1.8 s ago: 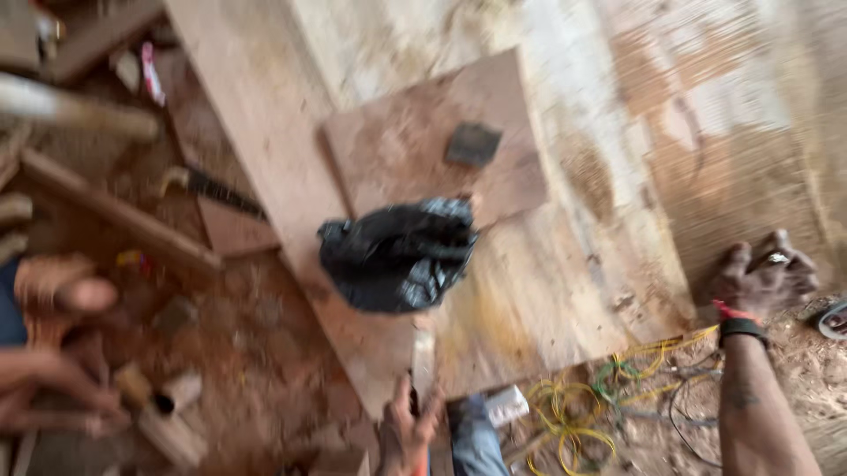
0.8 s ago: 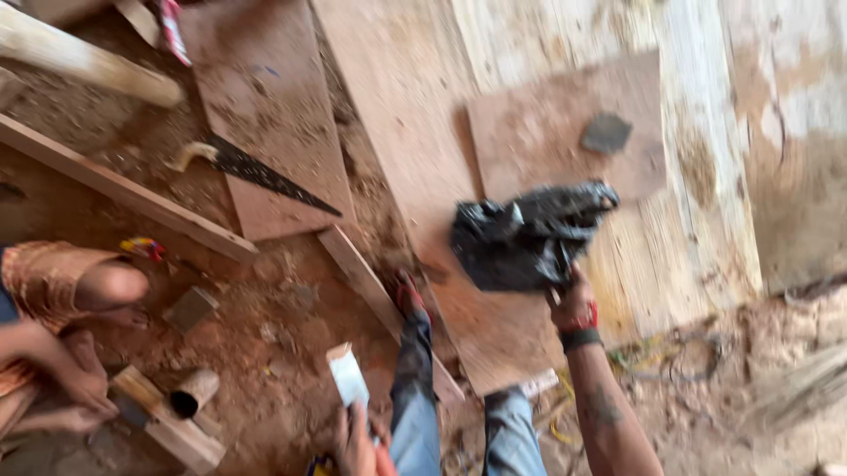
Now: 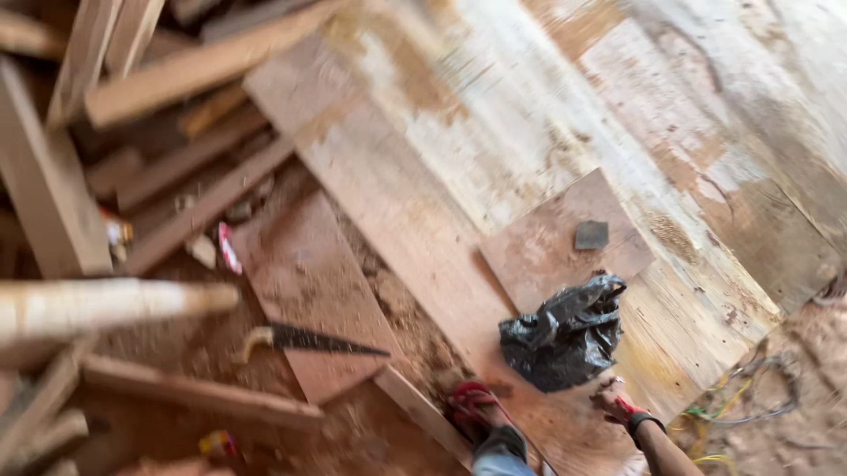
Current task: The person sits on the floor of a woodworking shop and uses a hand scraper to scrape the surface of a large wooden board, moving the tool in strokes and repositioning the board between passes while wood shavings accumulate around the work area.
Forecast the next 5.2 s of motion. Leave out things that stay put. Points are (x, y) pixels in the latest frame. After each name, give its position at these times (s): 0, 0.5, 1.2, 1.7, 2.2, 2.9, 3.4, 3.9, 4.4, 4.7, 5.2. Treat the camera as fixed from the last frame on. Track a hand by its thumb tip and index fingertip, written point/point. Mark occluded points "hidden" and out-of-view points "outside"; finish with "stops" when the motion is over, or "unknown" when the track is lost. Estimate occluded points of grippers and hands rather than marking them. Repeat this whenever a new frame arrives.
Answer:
chisel with orange handle: hidden hidden (338, 76) (498, 37) (515, 35) (473, 26) outside outside outside outside outside
right hand: (581, 388)/(592, 378) (601, 394)/(615, 392) (580, 157)/(613, 158) (562, 171)/(594, 175) (555, 174)/(587, 184) (550, 168)/(581, 175) (557, 165)/(585, 172) (488, 52)/(513, 63) (497, 36)/(517, 75) (493, 35)/(497, 69) (488, 33)/(509, 61)

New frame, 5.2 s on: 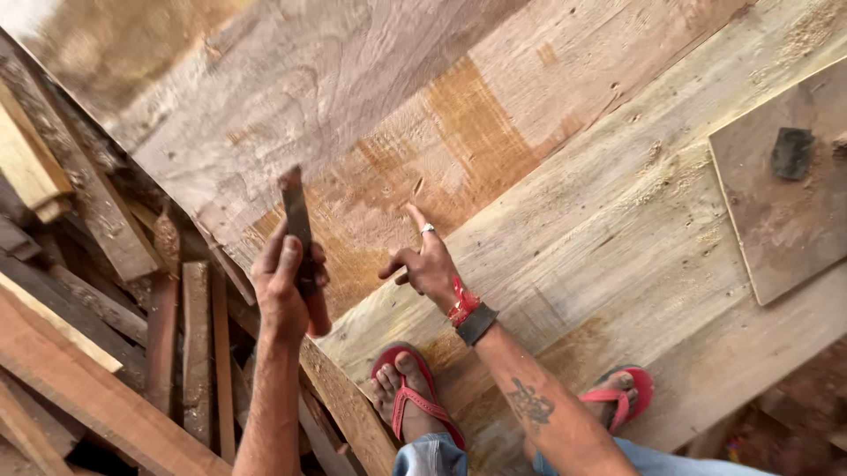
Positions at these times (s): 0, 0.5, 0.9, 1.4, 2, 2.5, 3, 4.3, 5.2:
chisel with orange handle: (303, 251) (336, 229) (357, 233) (361, 246) (361, 246) (359, 254) (343, 257) (336, 264) (328, 236)
left hand: (294, 241)/(297, 212) (360, 230)/(357, 196) (377, 230)/(375, 198) (374, 245)/(369, 221) (374, 244)/(373, 218) (381, 257)/(377, 222) (366, 262)/(356, 223) (355, 272)/(351, 239) (352, 231)/(358, 197)
right hand: (400, 250)/(413, 203) (436, 254)/(437, 229) (507, 236)/(510, 216) (550, 212)/(552, 196) (544, 219)/(545, 208) stops

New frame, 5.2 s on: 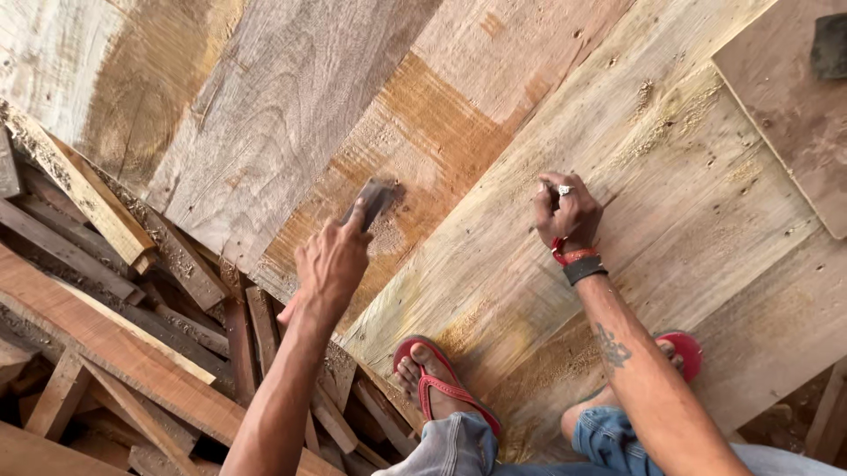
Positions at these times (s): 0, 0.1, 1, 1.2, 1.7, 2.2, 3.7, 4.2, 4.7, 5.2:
chisel with orange handle: (337, 245) (334, 254) (381, 243) (384, 240) (375, 283) (378, 275) (350, 220) (345, 252) (381, 250) (460, 292)
dark square metal scraper: (830, 46) (830, 46) (830, 46) (830, 46) (830, 46) (830, 46) (830, 46) (830, 46) (830, 46) (795, 45)
left hand: (359, 236)/(358, 203) (357, 246)/(354, 212) (397, 253)/(384, 218) (395, 270)/(387, 251) (381, 310)/(372, 298) (380, 296)/(380, 295) (371, 226)/(366, 195) (357, 268)/(352, 235) (385, 259)/(389, 229) (469, 287)/(471, 260)
right hand: (546, 185)/(544, 174) (546, 185)/(544, 173) (441, 225)/(442, 214) (341, 236)/(336, 227) (350, 273)/(345, 268) (354, 249)/(348, 256) (527, 183)/(547, 152) (503, 184)/(518, 157) (570, 197)/(563, 170) (798, 209)/outside

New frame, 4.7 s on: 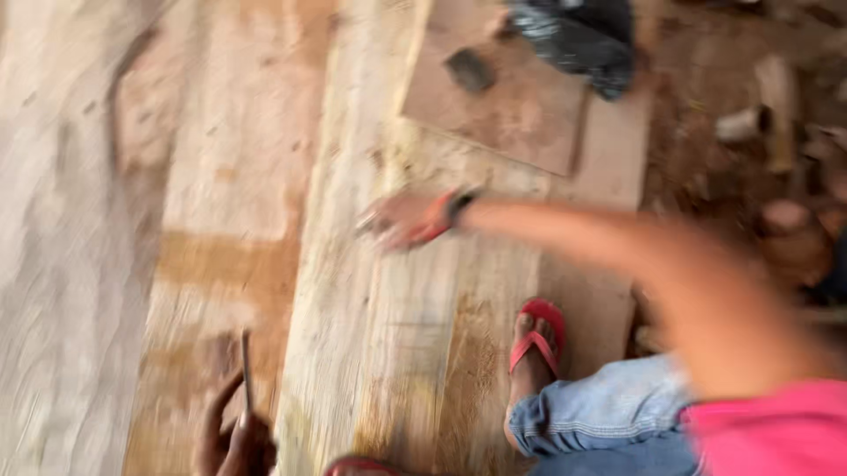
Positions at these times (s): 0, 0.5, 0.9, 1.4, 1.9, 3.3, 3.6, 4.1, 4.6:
chisel with orange handle: (246, 403) (339, 389) (334, 380) (341, 283) (391, 274) (62, 362) (110, 357) outside outside
small plywood board with broken edge: (500, 79) (492, 96) (473, 91) (439, 167) (471, 225) (219, 20) (221, 19) (242, 12) outside
dark square metal scraper: (468, 70) (458, 72) (445, 70) (424, 130) (438, 197) outside outside outside outside
lump of brown wood putty: (502, 26) (484, 25) (471, 25) (465, 109) (470, 167) outside outside outside outside
left hand: (253, 409)/(246, 377) (342, 379)/(335, 353) (334, 361)/(329, 341) (343, 257)/(344, 238) (401, 260)/(405, 244) (28, 332)/(31, 321) (51, 338)/(85, 321) outside outside
right hand: (380, 251)/(362, 234) (541, 163)/(565, 146) (534, 153)/(546, 154) (496, 254)/(497, 243) (538, 266)/(535, 271) (310, 40)/(318, 50) (290, 50)/(305, 59) (330, 42)/(332, 60) (312, 11)/(314, 15)

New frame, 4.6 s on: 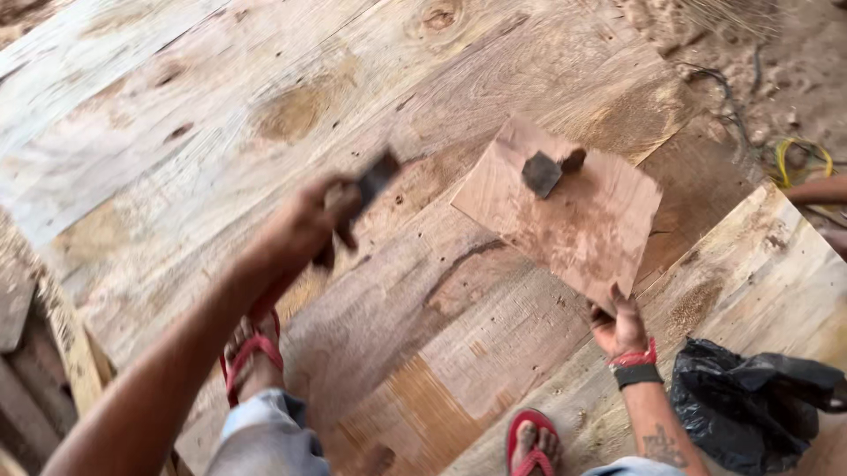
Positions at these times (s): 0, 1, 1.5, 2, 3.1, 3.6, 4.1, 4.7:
chisel with orange handle: (324, 227) (264, 180) (95, 215) (194, 211) (305, 151) (347, 172) (150, 129) (136, 246)
small plywood board with broken edge: (561, 209) (498, 176) (443, 87) (378, 83) stops
dark square metal scraper: (541, 173) (465, 138) (424, 45) (410, 59) stops
lump of brown wood putty: (572, 160) (534, 125) (488, 50) (431, 114) (396, 161) (396, 154) (409, 154) (409, 154)
left hand: (349, 194)/(356, 189) (273, 158)/(306, 152) (96, 180)/(121, 176) (198, 191)/(211, 186) (343, 159)/(362, 152) (370, 179)/(376, 174) (157, 122)/(175, 120) (133, 221)/(143, 212)
right hand: (615, 280)/(609, 272) (559, 294)/(571, 283) (442, 169)/(443, 169) (370, 214)/(369, 211) (396, 161)/(401, 152) (394, 154)/(403, 148) (479, 145)/(482, 136) (230, 209)/(251, 202)

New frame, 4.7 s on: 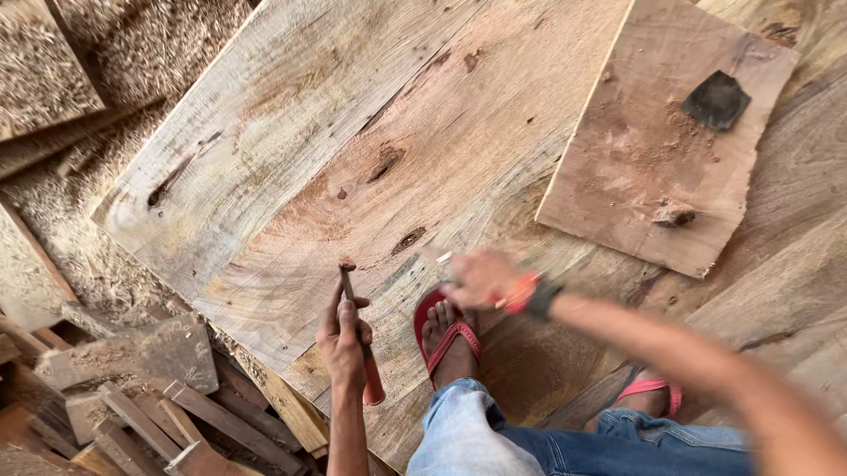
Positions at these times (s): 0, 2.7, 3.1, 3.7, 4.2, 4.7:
chisel with orange handle: (359, 331) hidden (371, 321) (402, 297) (392, 312) (389, 287)
left hand: (348, 304)/(343, 282) (351, 271)/(340, 245) (372, 303)/(360, 279) (417, 282)/(398, 256) (414, 303)/(398, 275) (410, 283)/(393, 250)
right hand: (452, 284)/(461, 265) (392, 268)/(404, 255) (477, 154)/(475, 144) (479, 188)/(473, 177) (485, 195)/(478, 181) (482, 187)/(479, 182)

